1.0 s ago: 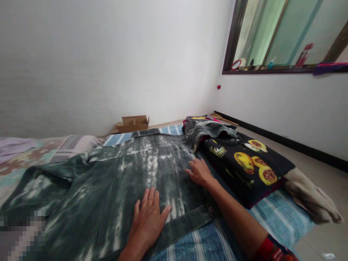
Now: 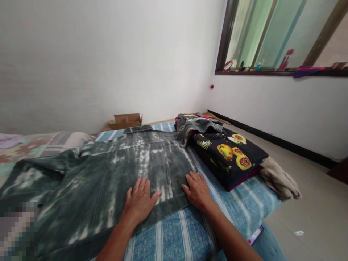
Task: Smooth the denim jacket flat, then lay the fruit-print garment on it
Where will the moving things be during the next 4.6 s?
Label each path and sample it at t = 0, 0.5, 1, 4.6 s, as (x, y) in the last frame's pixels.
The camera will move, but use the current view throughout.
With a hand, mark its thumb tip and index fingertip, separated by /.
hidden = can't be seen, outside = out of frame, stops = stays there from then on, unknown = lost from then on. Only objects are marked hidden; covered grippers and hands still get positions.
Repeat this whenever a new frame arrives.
black fruit-print garment: (230, 154) (230, 154) (230, 154) (145, 192)
left hand: (157, 192)/(148, 182) (157, 192)/(148, 182) (156, 192)/(147, 182) (93, 187)/(90, 172)
right hand: (183, 185)/(185, 177) (197, 172)/(197, 167) (220, 164)/(224, 153) (174, 156)/(181, 154)

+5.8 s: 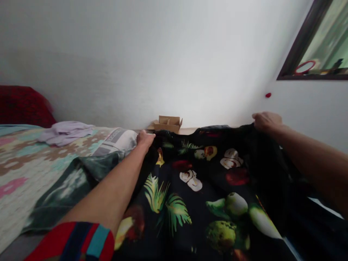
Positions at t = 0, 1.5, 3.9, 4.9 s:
black fruit-print garment: (196, 192) (188, 193) (174, 187) (188, 212)
left hand: (159, 139)/(153, 135) (103, 151)/(104, 152) (140, 167)/(127, 161) outside
right hand: (258, 123)/(254, 123) (231, 157)/(232, 154) (219, 214)/(214, 215) (278, 256)/(280, 235)

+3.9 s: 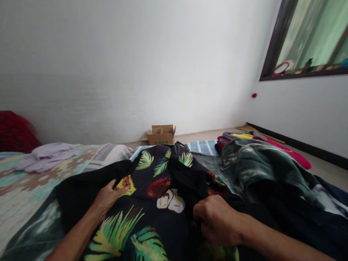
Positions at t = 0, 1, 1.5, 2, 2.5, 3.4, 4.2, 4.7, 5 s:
black fruit-print garment: (166, 203) (179, 230) outside (168, 256) (173, 227) (178, 213) (174, 211) (179, 220) (174, 225)
left hand: (130, 185)/(117, 180) outside outside outside unknown
right hand: (210, 228)/(206, 229) outside/(275, 239) outside outside outside (227, 169)/(227, 162) (215, 178)/(212, 178) (238, 165)/(237, 166) (214, 181)/(211, 178)

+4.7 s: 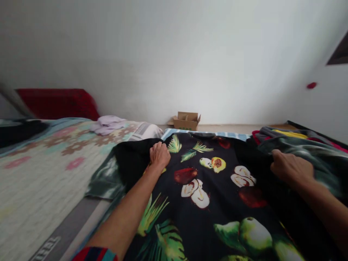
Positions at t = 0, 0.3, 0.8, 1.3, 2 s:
black fruit-print garment: (201, 196) (197, 199) (198, 195) (189, 197) (194, 194)
left hand: (167, 151)/(166, 149) (149, 150)/(146, 153) (153, 155)/(153, 159) (154, 153)/(154, 155) (127, 145)/(136, 140)
right hand: (275, 162)/(272, 163) (242, 171)/(238, 167) (161, 187)/(166, 173) (165, 192)/(168, 178) (164, 191)/(168, 177)

